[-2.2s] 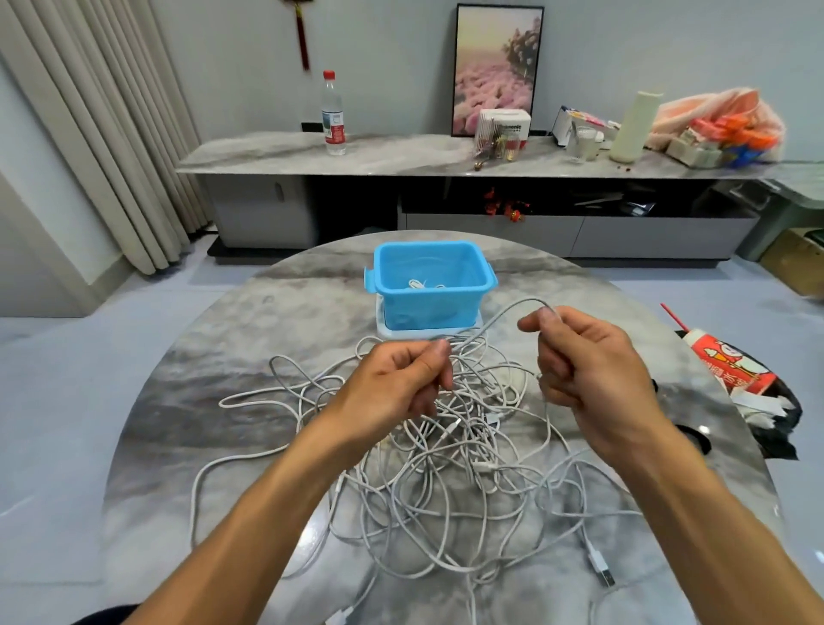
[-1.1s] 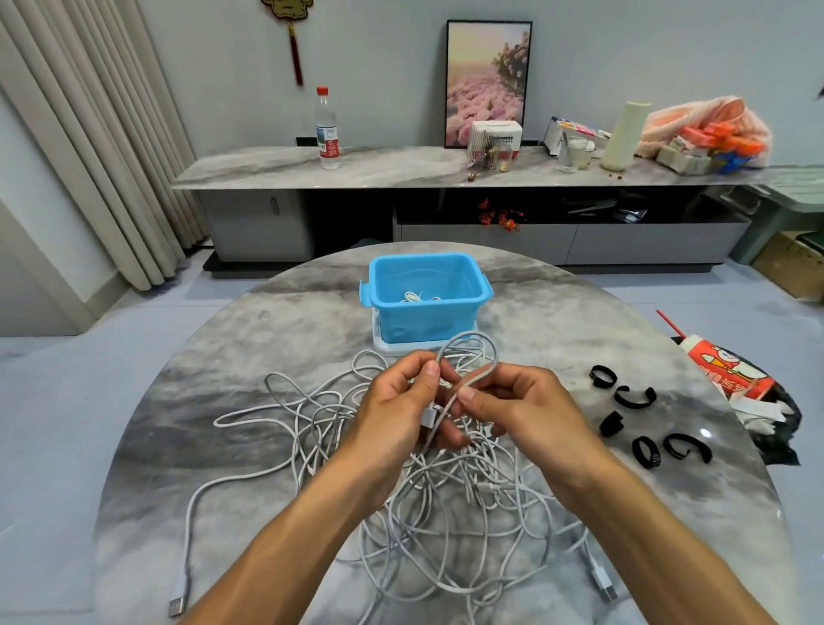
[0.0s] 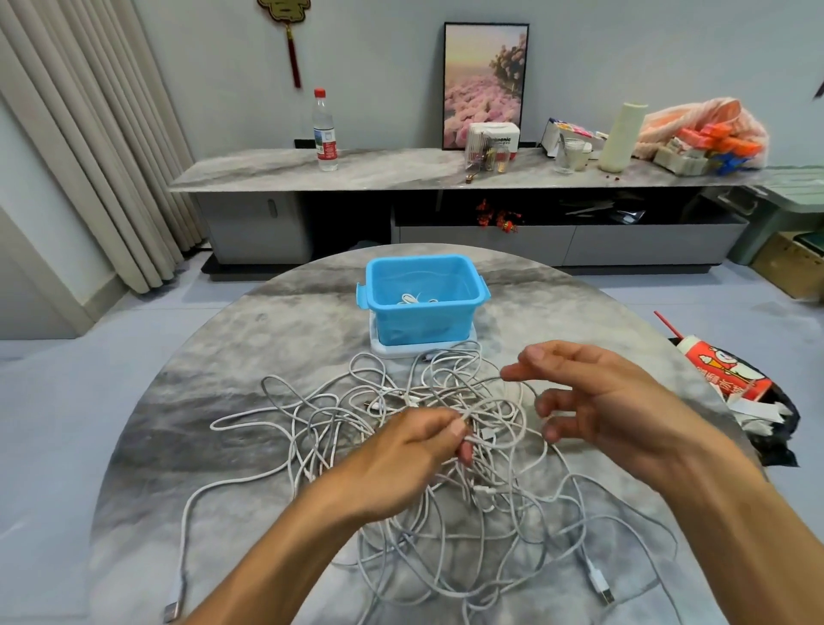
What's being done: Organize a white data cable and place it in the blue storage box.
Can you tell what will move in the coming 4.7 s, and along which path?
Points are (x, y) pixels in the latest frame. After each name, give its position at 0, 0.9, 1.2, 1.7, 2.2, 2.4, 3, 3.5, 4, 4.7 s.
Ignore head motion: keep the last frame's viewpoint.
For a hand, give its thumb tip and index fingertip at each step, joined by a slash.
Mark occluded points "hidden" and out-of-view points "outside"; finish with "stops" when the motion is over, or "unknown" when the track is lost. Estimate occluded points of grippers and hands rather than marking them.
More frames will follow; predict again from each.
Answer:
white data cable: (483, 425) (488, 385) (490, 386) (347, 349) (380, 367) (482, 391) (460, 370) (455, 375) (367, 334) (464, 390)
left hand: (467, 422)/(467, 466) (477, 384)/(491, 426) (480, 389)/(476, 430) (335, 312)/(352, 332) (369, 326)/(383, 362) (464, 386)/(467, 425) (454, 378)/(460, 416) (453, 376)/(464, 412) (371, 327)/(386, 342) (460, 375)/(478, 425)
right hand: (524, 366)/(512, 370) (520, 331)/(504, 349) (515, 337)/(504, 355) (410, 441)/(418, 463) (486, 416)/(527, 445) (518, 365)/(515, 381) (505, 362)/(494, 361) (482, 356)/(475, 358) (417, 442)/(409, 444) (500, 354)/(471, 356)

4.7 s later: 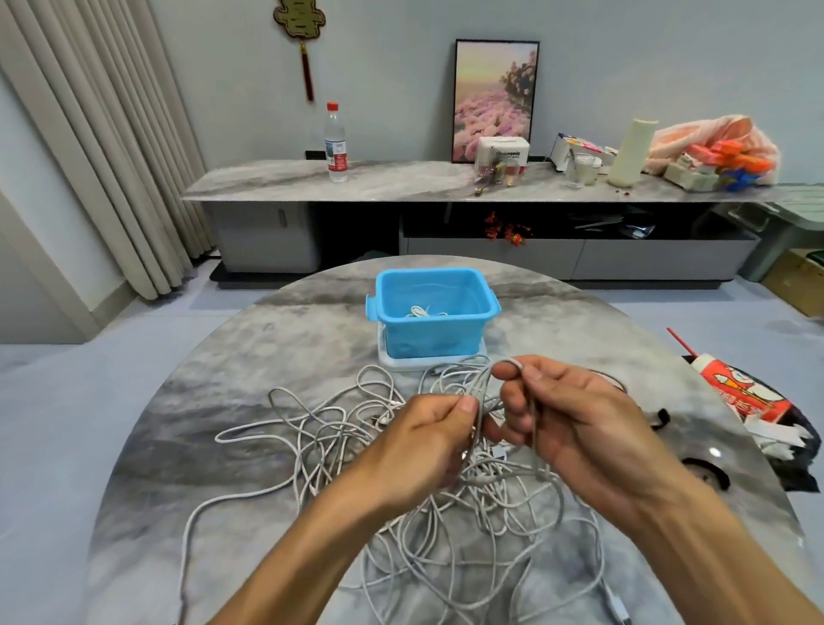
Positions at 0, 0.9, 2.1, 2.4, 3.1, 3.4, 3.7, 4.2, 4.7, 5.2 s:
white data cable: (480, 410) (475, 390) (242, 345) (190, 341) (382, 348) (329, 337) (475, 399) (478, 399) (463, 389) (479, 394)
left hand: (475, 394)/(495, 448) (471, 391)/(479, 429) (230, 312)/(243, 321) (195, 308)/(204, 317) (374, 325)/(385, 346) (337, 317)/(354, 351) (469, 393)/(460, 434) (468, 394)/(463, 440) (458, 378)/(462, 426) (482, 391)/(489, 438)
right hand: (518, 373)/(488, 375) (496, 378)/(497, 376) (546, 388)/(533, 418) (562, 385)/(555, 409) (397, 469)/(392, 462) (484, 409)/(488, 428) (518, 369)/(501, 388) (514, 383)/(485, 378) (496, 389)/(490, 380) (504, 379)/(504, 377)

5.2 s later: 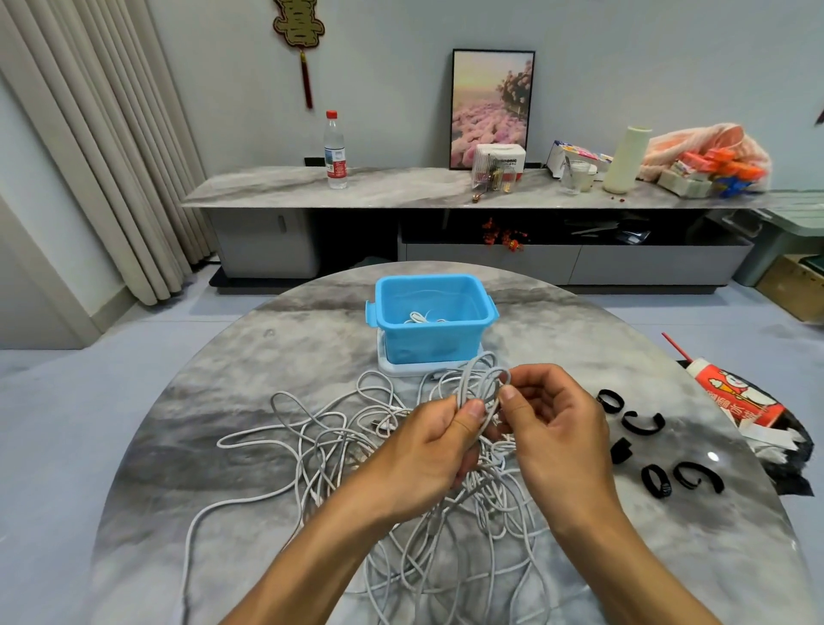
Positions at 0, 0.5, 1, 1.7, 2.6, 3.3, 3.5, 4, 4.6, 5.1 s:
white data cable: (478, 399) (482, 400) (501, 415) (522, 443) (259, 335) (412, 349) (384, 351) (454, 391) (515, 434) (477, 398)
left hand: (481, 397)/(488, 442) (477, 392)/(494, 437) (511, 409)/(527, 462) (530, 436)/(525, 487) (261, 306)/(273, 323) (406, 349)/(423, 384) (381, 339)/(404, 370) (453, 396)/(439, 433) (510, 447)/(511, 485) (477, 404)/(479, 437)
right hand: (502, 385)/(502, 383) (495, 381)/(468, 387) (489, 371)/(508, 413) (525, 355)/(506, 390) (501, 486)/(522, 482) (464, 454)/(462, 380) (426, 478)/(456, 492) (510, 451)/(525, 468) (569, 358)/(554, 387) (541, 400)/(519, 386)

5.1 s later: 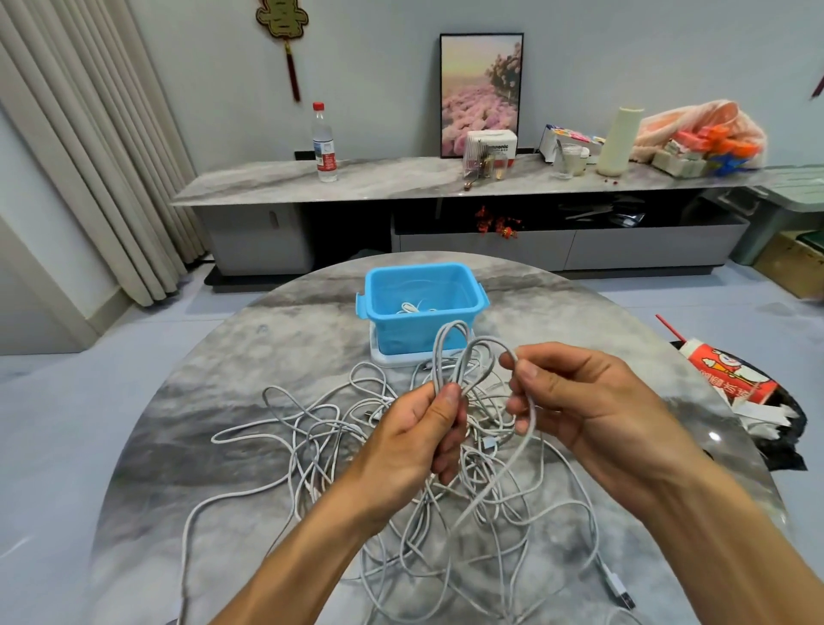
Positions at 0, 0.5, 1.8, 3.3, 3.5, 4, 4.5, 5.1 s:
white data cable: (457, 384) (454, 381) (464, 399) (484, 427) (499, 434) (505, 442) (493, 408) (412, 350)
left hand: (458, 389)/(462, 422) (459, 390)/(473, 428) (466, 400)/(473, 441) (501, 439)/(503, 461) (521, 444)/(528, 463) (507, 417)/(518, 473) (467, 389)/(482, 422) (414, 354)/(425, 393)
right hand: (518, 383)/(498, 370) (480, 375)/(475, 368) (486, 380)/(463, 377) (495, 390)/(489, 409) (507, 391)/(488, 387) (499, 336)/(516, 397) (497, 348)/(454, 395) (574, 313)/(571, 352)

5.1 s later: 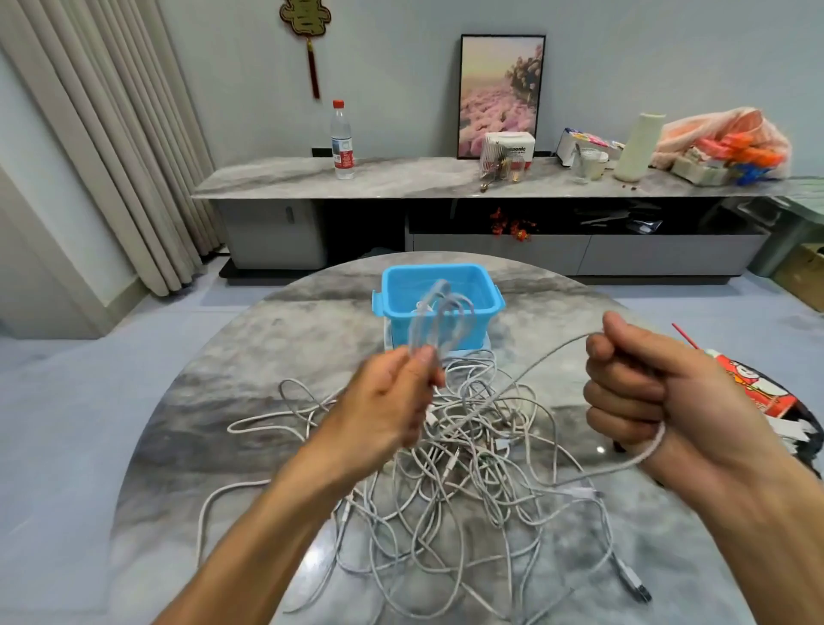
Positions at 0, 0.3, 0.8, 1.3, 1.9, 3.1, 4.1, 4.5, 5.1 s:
white data cable: (435, 348) (518, 417) (463, 388) (461, 402) (514, 450) (417, 360) (357, 350) (423, 355) (489, 419)
left hand: (436, 352)/(446, 391) (506, 430)/(503, 469) (469, 388)/(491, 418) (472, 383)/(512, 411) (527, 428)/(516, 475) (404, 337)/(432, 384) (358, 309)/(371, 354) (441, 351)/(439, 389) (510, 417)/(497, 482)
right hand: (600, 317)/(597, 356) (598, 328)/(588, 356) (482, 394)/(477, 385) (470, 388)/(480, 391) (487, 374)/(476, 390) (457, 389)/(408, 388) (487, 439)/(492, 476) (552, 395)/(546, 436) (549, 384)/(517, 385)

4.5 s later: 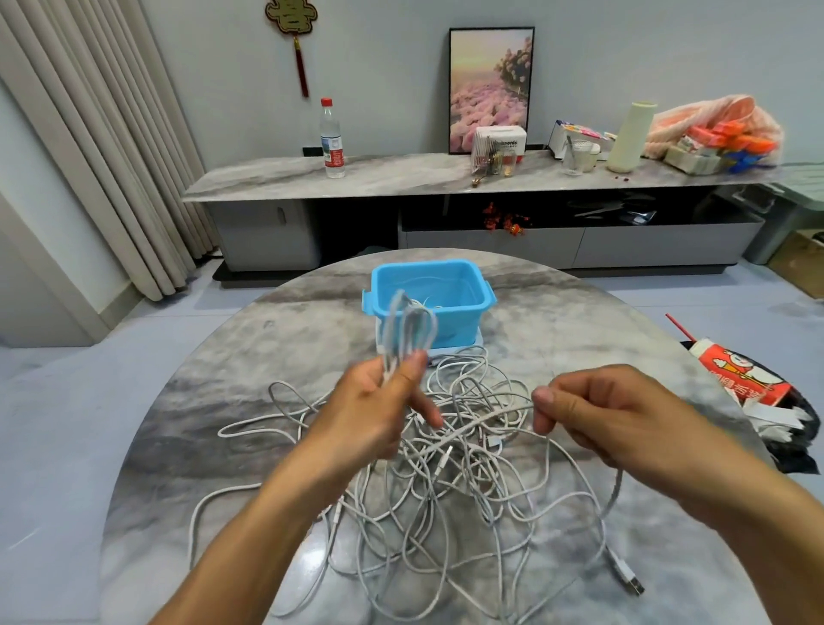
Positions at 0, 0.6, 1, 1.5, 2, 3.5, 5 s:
white data cable: (406, 354) (473, 417) (454, 396) (449, 403) (457, 406) (436, 395) (480, 463)
left hand: (424, 349)/(425, 388) (494, 415)/(482, 481) (472, 385)/(501, 436) (471, 397)/(484, 424) (482, 402)/(484, 457) (463, 387)/(466, 433) (531, 488)/(523, 492)
right hand: (534, 391)/(531, 433) (533, 379)/(500, 382) (495, 391)/(476, 390) (473, 401)/(488, 397) (478, 395)/(485, 391) (449, 429)/(455, 458) (440, 393)/(446, 369)

